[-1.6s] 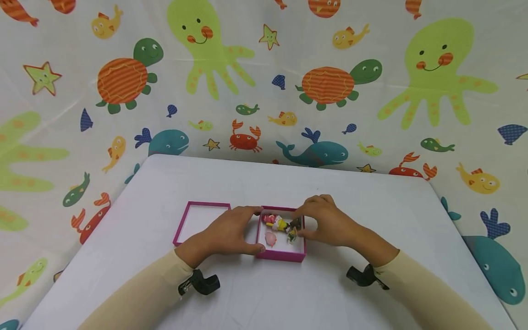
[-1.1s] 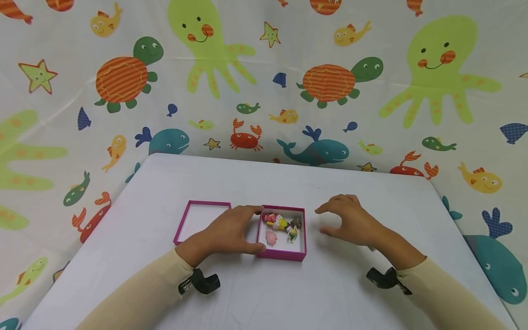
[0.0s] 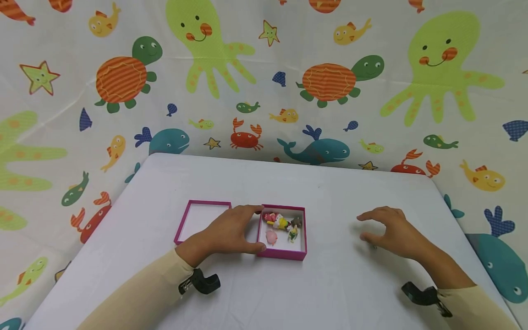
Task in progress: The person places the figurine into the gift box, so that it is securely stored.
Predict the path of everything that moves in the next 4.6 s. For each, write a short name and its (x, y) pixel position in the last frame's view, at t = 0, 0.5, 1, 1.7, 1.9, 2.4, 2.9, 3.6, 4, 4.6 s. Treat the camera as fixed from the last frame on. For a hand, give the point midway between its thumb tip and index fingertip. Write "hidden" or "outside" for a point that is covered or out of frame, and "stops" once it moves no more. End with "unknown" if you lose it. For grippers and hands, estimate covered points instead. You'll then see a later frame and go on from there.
small gray figurine: (372, 245) (372, 245) (371, 242) (365, 235) (361, 231) (350, 227) (338, 223) (310, 221) (298, 224) (285, 231)
right hand: (356, 231) (363, 241) (364, 247) (357, 239) (353, 236) (343, 232) (331, 226) (303, 225) (291, 227) (278, 236)

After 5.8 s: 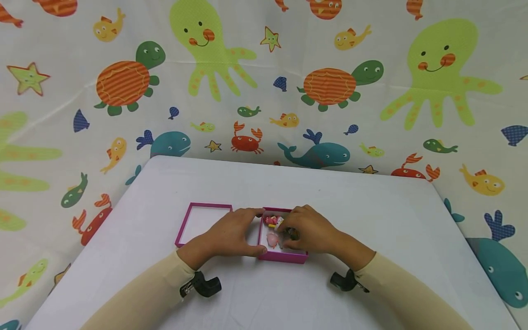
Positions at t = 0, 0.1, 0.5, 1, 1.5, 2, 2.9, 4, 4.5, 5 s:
left hand: (261, 233) (261, 233) (260, 233) (258, 228) (244, 218) (225, 210) (197, 206) (183, 219) (180, 219) (179, 219)
right hand: (276, 241) (276, 241) (277, 240) (274, 226) (260, 225) (245, 224) (219, 224) (220, 229) stops

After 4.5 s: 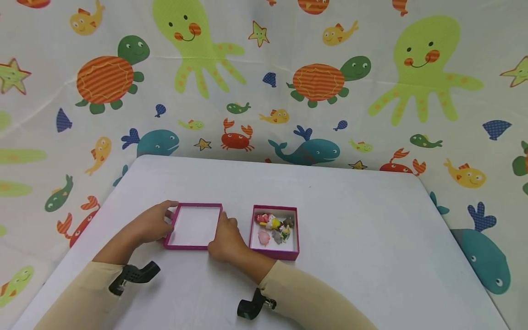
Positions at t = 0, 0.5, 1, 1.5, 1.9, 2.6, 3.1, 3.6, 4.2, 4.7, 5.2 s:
magenta gift box lid: (195, 225) (191, 227) (190, 223) (189, 219) (190, 216) (190, 215) (189, 211) (189, 208) (196, 203) (201, 197) (205, 196)
left hand: (169, 219) (168, 219) (165, 215) (164, 206) (163, 201) (161, 192) (163, 197) (163, 204) (164, 209) (168, 208) (174, 210)
right hand: (212, 229) (209, 229) (208, 225) (208, 216) (206, 213) (204, 213) (204, 211) (207, 210) (206, 209) (213, 211) (218, 209)

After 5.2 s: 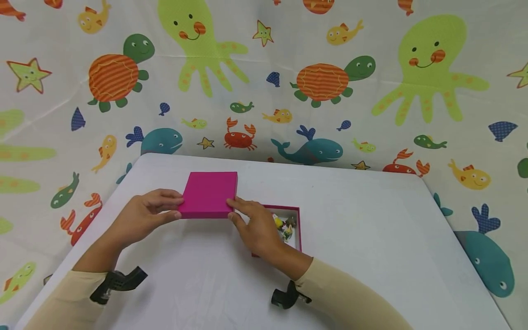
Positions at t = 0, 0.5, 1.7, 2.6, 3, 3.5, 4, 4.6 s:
magenta gift box lid: (209, 194) (213, 193) (236, 194) (254, 195) (259, 192) (269, 195) (275, 205) (277, 210)
left hand: (178, 208) (182, 204) (206, 211) (225, 213) (231, 209) (241, 213) (247, 222) (252, 226)
right hand: (222, 208) (227, 208) (253, 214) (273, 217) (276, 214) (286, 217) (293, 225) (296, 231)

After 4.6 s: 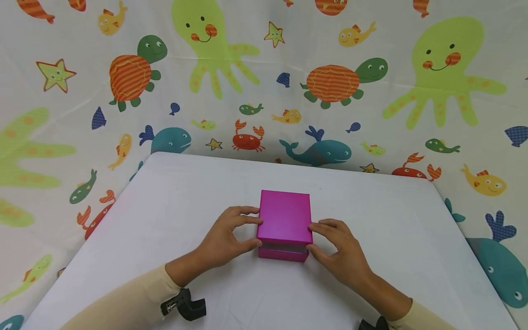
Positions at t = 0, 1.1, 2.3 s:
magenta gift box lid: (285, 217) (286, 225) (286, 228)

